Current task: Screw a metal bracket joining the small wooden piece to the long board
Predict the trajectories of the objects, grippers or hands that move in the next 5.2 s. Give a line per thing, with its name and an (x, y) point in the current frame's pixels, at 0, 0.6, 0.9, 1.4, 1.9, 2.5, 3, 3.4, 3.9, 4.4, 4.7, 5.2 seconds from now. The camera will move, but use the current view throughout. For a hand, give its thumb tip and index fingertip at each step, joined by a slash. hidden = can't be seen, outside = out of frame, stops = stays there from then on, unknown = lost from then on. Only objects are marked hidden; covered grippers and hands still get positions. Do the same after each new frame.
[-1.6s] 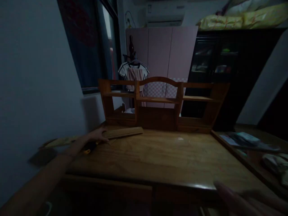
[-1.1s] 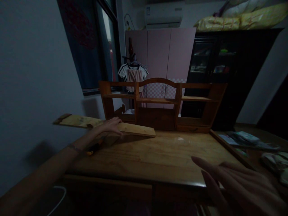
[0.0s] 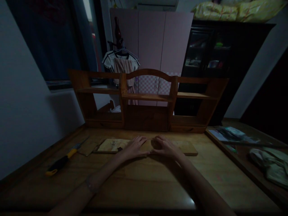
left hand: (150, 154)/(149, 140) (147, 153)/(150, 145) (147, 153)/(151, 152) (147, 153)/(149, 152) (147, 153)/(150, 152) (147, 153)/(149, 153) (147, 153)/(150, 153) (146, 153)/(151, 152) (147, 153)/(152, 152) (147, 153)/(150, 152) stops

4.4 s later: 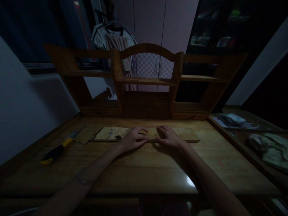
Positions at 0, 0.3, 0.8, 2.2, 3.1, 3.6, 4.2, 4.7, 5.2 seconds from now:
left hand: (146, 140)/(150, 140) (147, 140)/(150, 139) (147, 141)/(149, 140) (141, 131)/(146, 128) (142, 131)/(148, 128) (142, 132)/(148, 128) (143, 134)/(149, 129) (146, 143)/(147, 129) (138, 129)/(137, 122)
right hand: (156, 139)/(156, 128) (157, 139)/(157, 127) (157, 139)/(156, 127) (155, 141)/(150, 140) (153, 144)/(149, 142) (153, 143)/(151, 143) (155, 141)/(150, 140) (157, 133)/(154, 130) (157, 143)/(155, 126)

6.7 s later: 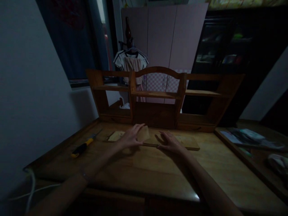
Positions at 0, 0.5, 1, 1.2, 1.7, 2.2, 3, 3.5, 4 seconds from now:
small square wooden piece: (143, 134) (156, 142) (155, 146) (155, 147) (154, 149) stops
left hand: (143, 141)/(144, 124) (156, 153)/(159, 134) (157, 156)/(160, 137) (153, 138)/(156, 137) (150, 138)/(152, 138) (153, 141)/(153, 137) (153, 142)/(154, 137) stops
right hand: (159, 148)/(159, 131) (161, 157)/(162, 133) (159, 158)/(159, 144) (159, 159)/(159, 144) (158, 162)/(157, 144) stops

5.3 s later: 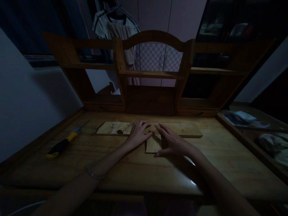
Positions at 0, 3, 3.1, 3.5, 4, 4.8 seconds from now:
small metal bracket: hidden hidden (112, 93) (161, 123) stops
right hand: (159, 158)/(156, 126) (165, 131)/(161, 126) (165, 131)/(162, 126) (164, 126)/(162, 121) (164, 128)/(163, 128) (165, 128)/(162, 128)

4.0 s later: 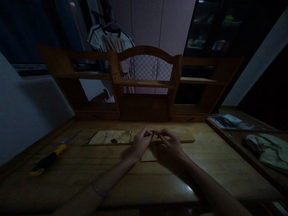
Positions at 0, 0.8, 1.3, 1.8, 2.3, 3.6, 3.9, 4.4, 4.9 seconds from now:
left hand: (154, 134)/(152, 136) (157, 135)/(155, 134) (155, 135)/(154, 133) (155, 133)/(154, 132) stops
right hand: (158, 135)/(157, 135) (159, 135)/(156, 135) (159, 136)/(154, 133) (159, 136)/(155, 130) (158, 136)/(155, 130) (160, 134)/(156, 129) (160, 133)/(156, 129) (158, 135)/(157, 132) (159, 134)/(158, 132)

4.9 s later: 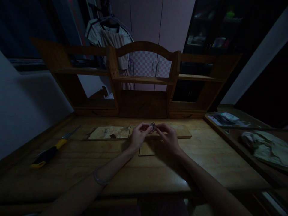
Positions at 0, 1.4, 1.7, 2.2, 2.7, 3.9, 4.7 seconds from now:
small metal bracket: (153, 127) (153, 127) (153, 128) (151, 127) (154, 127) (158, 125) (153, 128)
left hand: (153, 127)/(150, 126) (153, 128)/(153, 126) (153, 127)/(152, 127) (153, 127)/(152, 127) (153, 127)/(153, 125) (156, 130)/(157, 126) (152, 126)/(152, 128)
right hand: (156, 129)/(156, 128) (157, 127)/(155, 126) (157, 130)/(153, 129) (155, 130)/(151, 126) (156, 128)/(155, 124) (161, 126)/(161, 123) (158, 127)/(157, 125)

